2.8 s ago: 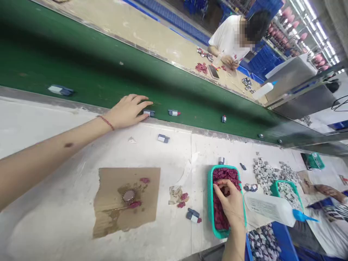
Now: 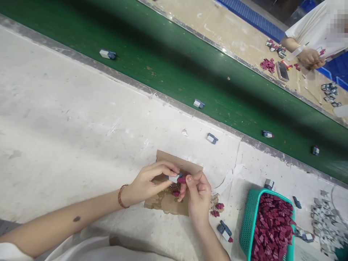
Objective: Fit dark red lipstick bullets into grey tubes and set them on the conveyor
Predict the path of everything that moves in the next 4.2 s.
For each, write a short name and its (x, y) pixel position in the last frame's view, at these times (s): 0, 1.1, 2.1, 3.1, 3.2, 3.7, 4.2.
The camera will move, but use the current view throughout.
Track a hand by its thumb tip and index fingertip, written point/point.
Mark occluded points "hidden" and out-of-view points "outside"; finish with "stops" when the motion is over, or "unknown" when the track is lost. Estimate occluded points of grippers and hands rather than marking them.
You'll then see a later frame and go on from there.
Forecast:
grey tube with white label: (174, 178) (204, 150) (291, 150) stops
grey tube with white label: (199, 104) (199, 104) (224, 127) (159, 162) (160, 162) (167, 173) (170, 181)
dark red lipstick bullet: (182, 179) (211, 152) (296, 151) stops
dark red lipstick bullet: hidden hidden (249, 216) (169, 188) (171, 186) (182, 186) (177, 184)
left hand: (172, 177)/(174, 179) (195, 147)/(192, 138) (224, 121)/(222, 128) (170, 164)/(165, 163) (170, 163)/(168, 163) (169, 173)/(176, 170) (173, 182)/(183, 179)
right hand: (188, 173)/(190, 185) (240, 199)/(230, 202) (241, 211)/(230, 203) (175, 184)/(171, 195) (175, 183)/(171, 195) (188, 181)/(187, 182) (184, 182)/(181, 185)

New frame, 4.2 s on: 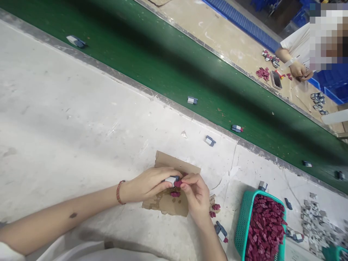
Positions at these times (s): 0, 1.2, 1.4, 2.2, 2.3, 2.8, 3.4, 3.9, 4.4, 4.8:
grey tube with white label: (171, 181) (199, 130) (201, 110) (280, 153) stops
grey tube with white label: (192, 100) (192, 100) (192, 100) (228, 126) (221, 133) (163, 166) (161, 167) (164, 174) (167, 183) (167, 188)
dark red lipstick bullet: (178, 183) (188, 121) (195, 106) (214, 114) (217, 115) (217, 115) hidden hidden hidden hidden
dark red lipstick bullet: hidden hidden hidden (254, 216) (240, 209) (173, 188) (170, 186) (181, 184) (174, 186) (175, 189)
left hand: (172, 182)/(181, 180) (184, 120)/(183, 112) (195, 106)/(191, 99) (224, 123)/(223, 124) (214, 125)/(213, 129) (168, 158)/(168, 161) (170, 171)/(169, 166) (164, 177)/(171, 168) (168, 186)/(177, 182) (169, 189)/(176, 187)
right hand: (183, 182)/(180, 185) (264, 229)/(259, 228) (259, 227)/(254, 228) (235, 207)/(237, 205) (224, 201)/(226, 201) (175, 185)/(170, 193) (174, 184)/(170, 194) (186, 180)/(183, 185) (180, 183)/(175, 186) (175, 185)/(172, 189)

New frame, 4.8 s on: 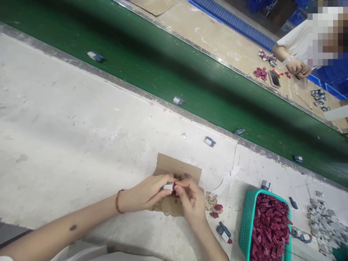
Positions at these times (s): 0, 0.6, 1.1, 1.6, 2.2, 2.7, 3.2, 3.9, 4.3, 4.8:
grey tube with white label: (167, 187) (210, 126) (235, 121) stops
grey tube with white label: (178, 101) (178, 101) (198, 113) (185, 144) (165, 166) (162, 170) (162, 166) (167, 181) (169, 183) (169, 184)
dark red lipstick bullet: (175, 188) (218, 127) (233, 116) stops
dark red lipstick bullet: hidden hidden hidden (259, 220) (180, 188) (167, 183) (168, 177) (175, 185) (175, 186) (176, 188)
left hand: (171, 189)/(177, 187) (206, 128)/(207, 122) (200, 116)/(200, 112) (191, 142)/(186, 143) (171, 167)/(172, 163) (170, 174)/(172, 170) (168, 170)/(174, 162) (173, 188)/(169, 180) (173, 188)/(170, 181) (173, 188)/(173, 181)
right hand: (177, 185)/(173, 190) (266, 211)/(260, 203) (263, 218)/(255, 214) (255, 215)/(248, 211) (182, 184)/(184, 187) (173, 181)/(176, 194) (173, 179)/(175, 193) (184, 175)/(189, 189) (182, 177)/(186, 191) (179, 179)/(178, 190)

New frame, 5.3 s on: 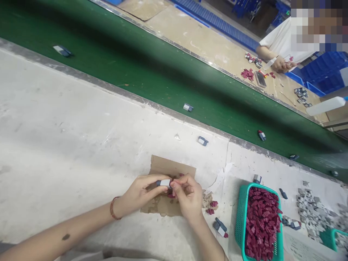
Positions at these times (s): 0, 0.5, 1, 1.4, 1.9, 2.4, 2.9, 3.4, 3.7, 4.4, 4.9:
grey tube with white label: (164, 183) (188, 150) (262, 143) stops
grey tube with white label: (188, 107) (188, 107) (188, 107) (205, 123) (171, 157) (161, 162) (161, 166) (165, 176) (165, 179) (171, 184) (193, 113)
dark red lipstick bullet: (171, 184) (189, 149) (222, 147) (244, 146) (266, 145) stops
dark red lipstick bullet: hidden hidden hidden (252, 200) (201, 179) (166, 185) (167, 184) (174, 180) (172, 180) (180, 184) (205, 117)
left hand: (165, 185)/(171, 184) (170, 147)/(168, 144) (201, 122)/(204, 114) (210, 122)/(211, 123) (175, 160)/(174, 155) (164, 166)/(164, 161) (166, 171)/(169, 161) (168, 180)/(175, 176) (169, 181)/(176, 178) (170, 185)/(178, 180) (188, 112)/(187, 106)
right hand: (172, 180)/(174, 188) (248, 195)/(241, 194) (257, 195)/(254, 196) (251, 198)/(243, 192) (198, 181)/(195, 177) (171, 185)/(165, 192) (172, 184)/(167, 191) (179, 179)/(178, 182) (178, 179)/(176, 183) (178, 182)/(177, 184) (261, 213)/(255, 204)

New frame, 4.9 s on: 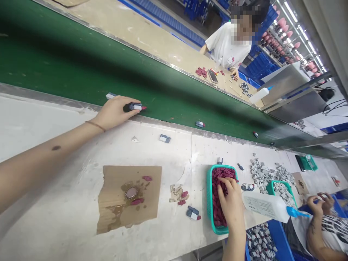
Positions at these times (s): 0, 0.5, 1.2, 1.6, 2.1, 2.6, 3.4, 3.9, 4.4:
grey tube with white label: (133, 107) (147, 108) stops
grey tube with white label: (111, 96) (125, 102) (100, 144) (91, 169) (95, 172) (97, 179) (102, 183) (115, 191) (128, 125)
dark red lipstick bullet: (144, 108) (155, 109) stops
dark red lipstick bullet: hidden hidden (213, 179) (125, 187) (111, 187) (118, 180) (104, 179) (119, 182) (136, 124)
left hand: (140, 109)/(139, 103) (125, 104)/(125, 99) (110, 133)/(100, 149) (102, 163)/(106, 170) (111, 173)/(116, 175) (109, 179)/(119, 177) (114, 184)/(114, 198) (121, 196)/(128, 202) (137, 128)/(136, 122)
right hand: (221, 184)/(217, 179) (220, 183)/(216, 180) (213, 181)/(214, 176) (140, 187)/(133, 189) (132, 188)/(126, 194) (135, 183)/(134, 180) (122, 185)/(118, 186) (123, 194)/(118, 193) (218, 174)/(217, 170)

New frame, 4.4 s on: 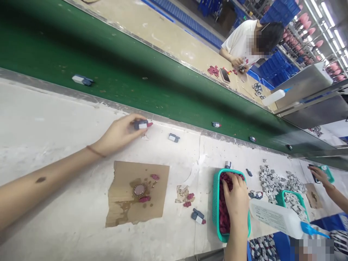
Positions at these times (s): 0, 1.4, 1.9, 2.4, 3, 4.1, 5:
grey tube with white label: (141, 125) (175, 114) stops
grey tube with white label: (82, 80) (115, 119) (115, 158) (111, 166) (111, 168) (125, 180) (129, 184)
dark red lipstick bullet: (150, 124) (181, 114) stops
dark red lipstick bullet: hidden hidden (210, 182) (148, 183) (134, 186) (138, 182) (137, 185)
left hand: (148, 127)/(147, 120) (121, 116)/(121, 123) (126, 160)/(125, 158) (128, 170)/(127, 162) (129, 175)/(130, 168) (131, 186)/(147, 175) (132, 188)/(146, 181)
right hand: (226, 179)/(225, 175) (221, 179)/(219, 179) (211, 182)/(210, 179) (146, 181)/(145, 181) (138, 185)/(132, 187) (141, 177)/(138, 177) (139, 185)/(131, 187)

